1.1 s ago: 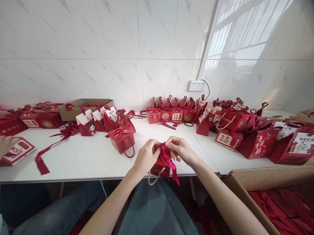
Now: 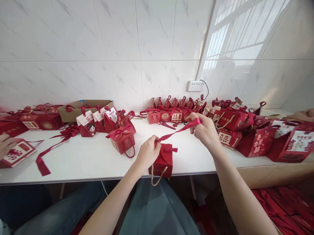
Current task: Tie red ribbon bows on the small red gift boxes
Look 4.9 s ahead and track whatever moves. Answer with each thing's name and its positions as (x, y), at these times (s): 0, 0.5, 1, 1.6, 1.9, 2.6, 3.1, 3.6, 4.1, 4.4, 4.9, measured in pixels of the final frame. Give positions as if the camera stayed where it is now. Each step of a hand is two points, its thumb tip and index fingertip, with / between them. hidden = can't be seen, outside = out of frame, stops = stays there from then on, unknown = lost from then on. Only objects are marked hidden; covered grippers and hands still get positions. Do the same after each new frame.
red satin ribbon: (169, 136) (158, 147) (160, 149) (161, 148) (159, 150) (157, 144) (154, 137) (158, 112) (160, 107) (158, 111) (159, 126)
left hand: (159, 142)/(160, 143) (143, 135)/(144, 138) (134, 151)/(137, 151) (130, 150)/(129, 158) (129, 146)/(124, 155) (135, 118)/(131, 128) (145, 112)/(146, 113) (153, 112)/(154, 103) (166, 113)/(164, 114) (158, 109)/(158, 109) (161, 119)/(161, 121)
right hand: (190, 111)/(185, 121) (174, 154)/(174, 153) (182, 149)/(177, 149) (200, 142)/(198, 143) (193, 150)/(187, 141) (183, 120)/(196, 104) (160, 119)/(174, 93) (162, 105)/(164, 109) (159, 107)/(168, 103) (168, 104)/(170, 105) (160, 125)/(161, 121)

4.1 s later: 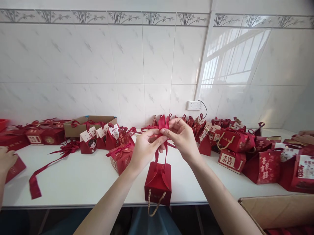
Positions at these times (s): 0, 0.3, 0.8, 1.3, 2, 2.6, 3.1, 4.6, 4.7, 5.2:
red satin ribbon: (162, 129) (160, 133) (161, 147) (162, 149) (161, 151) (161, 173) (160, 173) (162, 175) (162, 175) (160, 173)
left hand: (167, 136)/(166, 135) (160, 132)/(160, 131) (163, 141)/(162, 142) (161, 146)/(164, 146) (143, 144)/(140, 146) (129, 171)/(127, 169) (151, 169)/(145, 180) (154, 175)/(147, 181) (154, 174)/(149, 180) (151, 175)/(153, 176)
right hand: (161, 130)/(170, 126) (169, 127)/(171, 128) (162, 147)/(162, 142) (166, 141)/(161, 145) (184, 149)/(190, 144) (205, 186)/(207, 175) (171, 168)/(175, 180) (169, 170)/(166, 176) (165, 170)/(162, 176) (165, 171)/(163, 170)

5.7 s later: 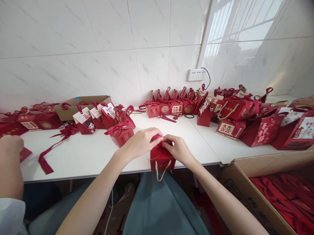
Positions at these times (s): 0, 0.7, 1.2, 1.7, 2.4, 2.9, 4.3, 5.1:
red satin ribbon: (159, 140) (159, 143) (160, 143) (161, 144) (160, 143) (161, 145) (161, 146) (159, 147)
left hand: (161, 138)/(163, 140) (160, 135)/(159, 136) (160, 148)/(162, 147) (162, 146)/(164, 150) (160, 142)/(163, 149) (157, 142)/(158, 150) (156, 153)/(155, 156) (152, 147)/(150, 155)
right hand: (163, 143)/(159, 145) (160, 144)/(165, 142) (164, 142)/(166, 143) (164, 142)/(165, 144) (164, 145)/(161, 149) (168, 144)/(166, 148) (164, 147)/(170, 156) (170, 145)/(175, 153)

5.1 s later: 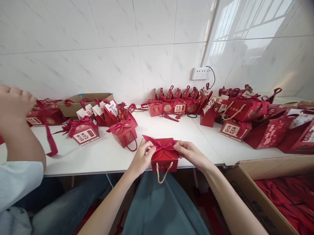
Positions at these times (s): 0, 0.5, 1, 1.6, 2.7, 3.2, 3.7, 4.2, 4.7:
left hand: (154, 146)/(152, 154) (155, 146)/(156, 152) (159, 148)/(158, 151) (156, 150)/(155, 149) (158, 149)/(169, 148) (159, 148)/(168, 146) (157, 146)/(152, 153) (155, 145)/(151, 154) (148, 145)/(150, 151)
right hand: (173, 145)/(178, 153) (172, 148)/(178, 154) (157, 141)/(160, 141) (156, 135)/(159, 139) (163, 128)/(165, 127) (177, 129)/(180, 140) (173, 145)/(180, 153) (177, 143)/(182, 152) (187, 148)/(181, 146)

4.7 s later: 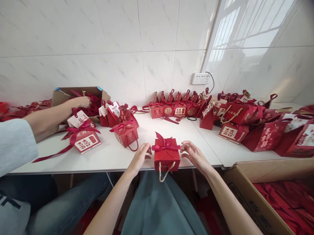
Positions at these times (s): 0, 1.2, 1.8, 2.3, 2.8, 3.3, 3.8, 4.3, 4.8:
red gift box with gold rope handles: (166, 155) (183, 135) (179, 169) (180, 168) (174, 148) (184, 153) (182, 154) (184, 153) (190, 155)
red satin ribbon: (165, 146) hidden (177, 157) (175, 161) (176, 146) (186, 151) (183, 154) (187, 156) (191, 154)
left hand: (149, 144)/(151, 150) (156, 147)/(158, 148) (156, 149)/(158, 142) (177, 188)/(174, 184) (186, 168)/(157, 152) (155, 159)/(160, 154) (164, 144)/(162, 152) (188, 173)/(196, 170) (172, 152)/(174, 148)
right hand: (186, 147)/(181, 146) (191, 131)/(177, 136) (200, 173)/(180, 142) (196, 155)/(179, 150) (190, 151)/(185, 134) (185, 170)/(198, 132) (185, 169)/(197, 134) (187, 167)/(198, 135) (192, 168)/(204, 135)

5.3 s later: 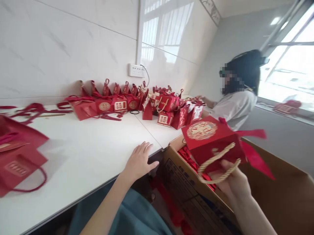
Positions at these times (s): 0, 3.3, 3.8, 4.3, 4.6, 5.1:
red gift box with red cord handles and bow: (17, 157) (118, 154) (116, 155) (119, 157) (123, 157) (124, 158)
left hand: (153, 161)/(152, 147) (120, 166)/(89, 149) (119, 166)/(88, 149) (100, 168)/(95, 158) (103, 174)/(103, 172) (123, 155)/(121, 146)

